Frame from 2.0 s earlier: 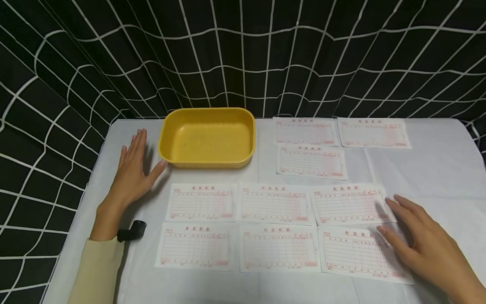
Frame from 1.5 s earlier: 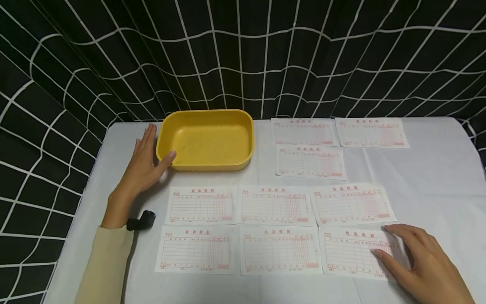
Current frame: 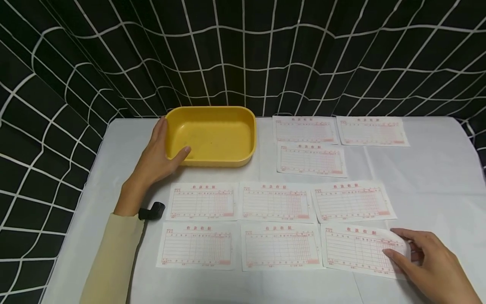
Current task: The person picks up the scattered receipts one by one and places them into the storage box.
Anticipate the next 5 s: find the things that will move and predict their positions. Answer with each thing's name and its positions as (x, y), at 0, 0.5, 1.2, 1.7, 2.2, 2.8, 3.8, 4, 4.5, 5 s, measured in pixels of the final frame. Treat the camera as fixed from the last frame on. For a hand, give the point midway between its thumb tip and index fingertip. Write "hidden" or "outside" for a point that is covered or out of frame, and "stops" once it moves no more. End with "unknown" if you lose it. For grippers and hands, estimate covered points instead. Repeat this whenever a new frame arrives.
white receipt with red print: (364, 251) (365, 251) (369, 250) (385, 252) (387, 237) (343, 185) (266, 137) (252, 134) (223, 137) (205, 146)
right hand: (388, 232) (389, 230) (404, 234) (426, 236) (429, 220) (383, 180) (305, 131) (292, 128) (261, 127) (268, 124)

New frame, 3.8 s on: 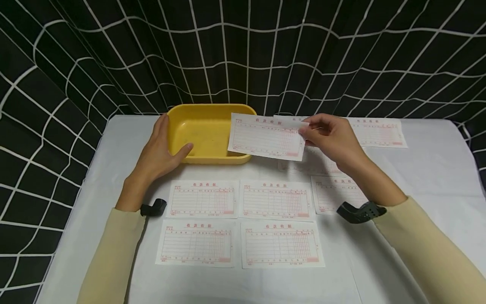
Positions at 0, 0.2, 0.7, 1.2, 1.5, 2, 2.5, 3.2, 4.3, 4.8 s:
white receipt with red print: (267, 136) (254, 133) (225, 136) (206, 145) stops
white receipt with red print: (338, 193) (338, 193) (338, 193) (338, 193) (338, 193) (338, 193) (338, 193) (338, 193) (338, 193) (353, 190)
right hand: (307, 131) (294, 127) (263, 126) (270, 124) (279, 135) (299, 155) (321, 168) (349, 179) (365, 186) (366, 186)

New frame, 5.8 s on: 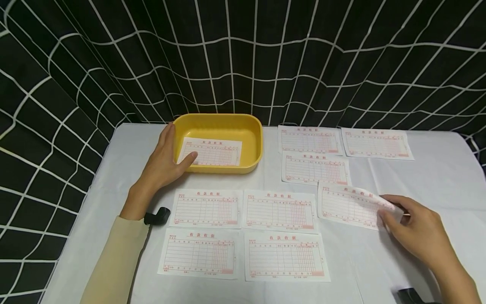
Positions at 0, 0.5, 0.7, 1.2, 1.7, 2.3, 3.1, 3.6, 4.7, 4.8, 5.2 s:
white receipt with red print: (358, 206) (358, 201) (357, 200) (355, 197) (355, 189) (349, 172) (307, 146) (274, 143) (235, 140) (234, 142) (235, 145)
right hand: (380, 201) (382, 202) (383, 202) (386, 199) (389, 188) (384, 170) (341, 147) (310, 139) (266, 132) (264, 132) (264, 128)

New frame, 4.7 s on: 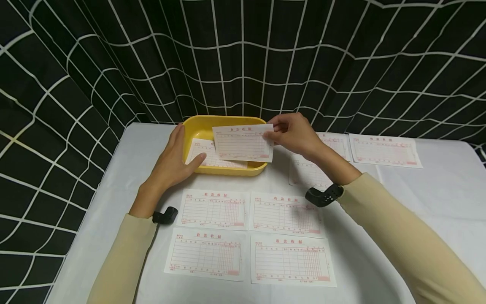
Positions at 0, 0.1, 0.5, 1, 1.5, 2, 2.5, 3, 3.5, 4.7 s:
white receipt with red print: (244, 143) (242, 144) (242, 147) (230, 153) stops
right hand: (274, 136) (273, 135) (273, 131) (291, 135) (303, 153) (309, 173) (312, 189) (315, 199) (312, 206) (310, 206)

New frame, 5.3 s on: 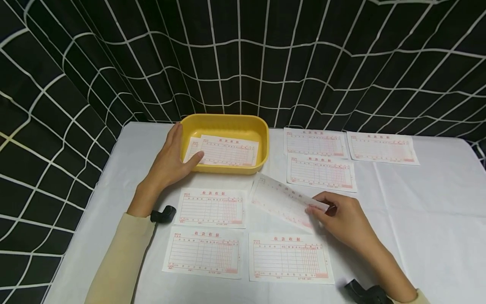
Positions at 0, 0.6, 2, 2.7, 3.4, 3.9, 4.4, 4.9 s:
white receipt with red print: (286, 202) (286, 195) (271, 154) (252, 145) (229, 145) (219, 149) stops
right hand: (314, 203) (318, 191) (309, 150) (288, 140) (264, 136) (246, 135) (244, 129) (258, 143)

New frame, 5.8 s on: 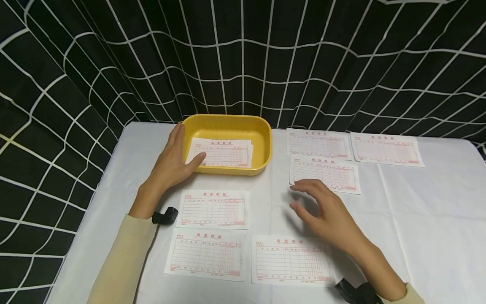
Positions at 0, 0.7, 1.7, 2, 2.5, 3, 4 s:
right hand: (298, 194) (313, 222) (318, 243) stops

